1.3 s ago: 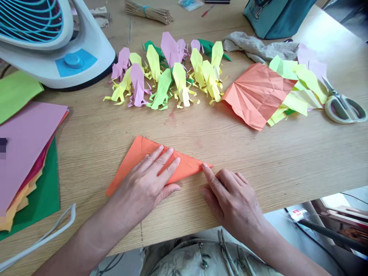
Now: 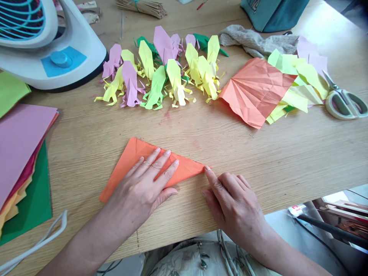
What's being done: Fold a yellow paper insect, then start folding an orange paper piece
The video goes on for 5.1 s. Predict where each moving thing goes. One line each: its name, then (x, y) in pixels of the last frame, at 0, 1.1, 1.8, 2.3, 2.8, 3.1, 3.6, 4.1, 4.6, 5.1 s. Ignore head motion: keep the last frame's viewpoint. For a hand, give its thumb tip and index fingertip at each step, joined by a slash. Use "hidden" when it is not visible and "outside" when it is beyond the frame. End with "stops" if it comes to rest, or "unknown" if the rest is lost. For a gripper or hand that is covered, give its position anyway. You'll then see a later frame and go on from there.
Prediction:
orange folded paper piece: (147, 165) (148, 166) (147, 166) (148, 164) (148, 165) (148, 165) (147, 166) (147, 167) (143, 169) (142, 171)
left hand: (176, 188)/(177, 163) (174, 188)/(175, 162) (172, 187)/(173, 162) (172, 186)/(173, 160) (173, 186)/(173, 161) (173, 186)/(172, 160) (176, 191)/(174, 162) (178, 193)/(175, 161) (189, 193)/(178, 163) (190, 178)/(178, 169)
right hand: (207, 189)/(205, 170) (208, 190)/(204, 170) (207, 189)/(202, 168) (207, 188)/(205, 168) (206, 188)/(205, 168) (207, 188)/(205, 169) (207, 188)/(204, 169) (205, 189)/(203, 170) (205, 188)/(204, 170) (211, 182)/(204, 178)

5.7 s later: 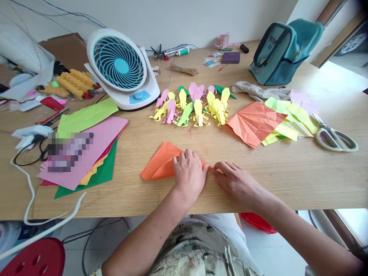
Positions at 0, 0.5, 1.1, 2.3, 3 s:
orange folded paper piece: (171, 162) (173, 161) (180, 163) (175, 161) (174, 160)
left hand: (206, 164)/(195, 160) (200, 161)/(193, 159) (191, 157)/(189, 159) (167, 170)/(167, 161) (187, 171)/(189, 160)
right hand: (218, 178)/(214, 178) (223, 178)/(220, 178) (211, 168)/(206, 170) (204, 169)/(193, 165) (202, 169)/(191, 167)

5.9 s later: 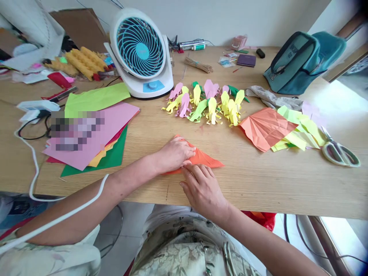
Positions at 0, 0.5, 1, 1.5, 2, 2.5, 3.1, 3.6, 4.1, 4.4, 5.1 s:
orange folded paper piece: (190, 156) (191, 157) (190, 157) (188, 157) (180, 156) (180, 157) (180, 158) (183, 154) (199, 144) stops
left hand: (190, 160)/(191, 158) (189, 164)/(195, 158) (187, 166)/(194, 159) (187, 166)/(192, 157) (202, 187)/(203, 166) (207, 203)/(199, 170) (183, 200)/(170, 175) (176, 195)/(169, 172) (159, 108)/(157, 103) (158, 91)/(147, 86) (163, 94)/(156, 88)
right hand: (182, 181)/(181, 168) (184, 189)/(187, 166) (220, 182)/(225, 161) (201, 153)/(194, 153) (199, 156)/(189, 152) (200, 156)/(187, 152) (201, 156)/(186, 152) (198, 159)/(191, 150) (211, 152)/(207, 143) stops

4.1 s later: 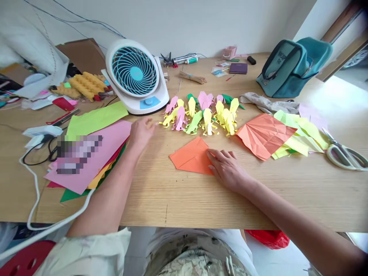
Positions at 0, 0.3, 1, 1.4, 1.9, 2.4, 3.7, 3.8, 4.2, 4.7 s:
orange folded paper piece: (197, 157) (197, 155) (197, 155) (204, 156) (202, 158) (208, 161) (198, 138) (198, 139) (199, 141) (205, 138)
left hand: (155, 124)/(153, 119) (155, 107)/(144, 103) (159, 110)/(152, 105) (197, 160)/(193, 144) (192, 159)/(188, 143) (194, 156)/(191, 151) (205, 163)/(200, 166) (207, 165)/(203, 169) (206, 164)/(203, 166) (185, 146)/(183, 151)
right hand: (210, 166)/(206, 156) (211, 165)/(208, 154) (210, 166)/(207, 154) (224, 155)/(221, 150) (216, 162)/(219, 156) (216, 161)/(217, 159) (204, 167)/(209, 173) (203, 169)/(209, 174) (202, 172)/(215, 176) (208, 168)/(216, 174)

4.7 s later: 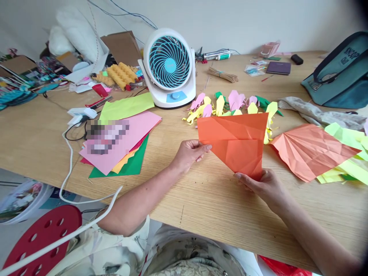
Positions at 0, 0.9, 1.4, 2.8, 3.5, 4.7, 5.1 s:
orange folded paper piece: (237, 142) (228, 135) (241, 158) (238, 168) (238, 169) (242, 167) (241, 167)
left hand: (215, 146)/(209, 151) (201, 133)/(199, 136) (211, 143)/(208, 148) (225, 161)/(218, 159) (226, 161)/(217, 164) (218, 155)/(213, 155) (217, 154)/(214, 152)
right hand: (235, 176)/(243, 184) (241, 186)/(254, 196) (271, 162)/(246, 162) (245, 166)/(240, 165) (243, 167)/(238, 165) (249, 163)/(246, 158) (249, 164)/(249, 166)

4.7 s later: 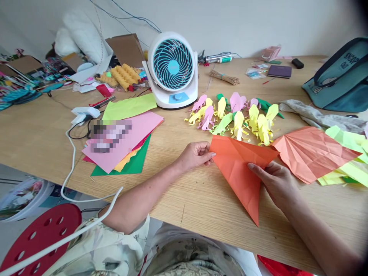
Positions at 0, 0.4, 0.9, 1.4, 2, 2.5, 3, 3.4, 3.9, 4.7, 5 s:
orange folded paper piece: (243, 167) (242, 167) (240, 166) (233, 166) (231, 165) (241, 171) (236, 176) (238, 162) (227, 160) (222, 165) (223, 164)
left hand: (219, 156)/(215, 156) (218, 154)/(215, 152) (217, 152)/(214, 152) (228, 162)/(225, 156) (224, 158)/(221, 155) (216, 152)/(214, 152) (212, 147)/(213, 149) (212, 146)/(214, 147) (217, 155)/(215, 145) (212, 156)/(211, 150) (213, 154)/(214, 152)
right hand: (250, 164)/(247, 159) (250, 165)/(250, 166) (250, 164)/(246, 160) (242, 166)/(239, 161) (243, 167)/(239, 160) (250, 163)/(249, 162) (248, 168)/(246, 163) (248, 163)/(244, 159) (249, 162)/(247, 152) stops

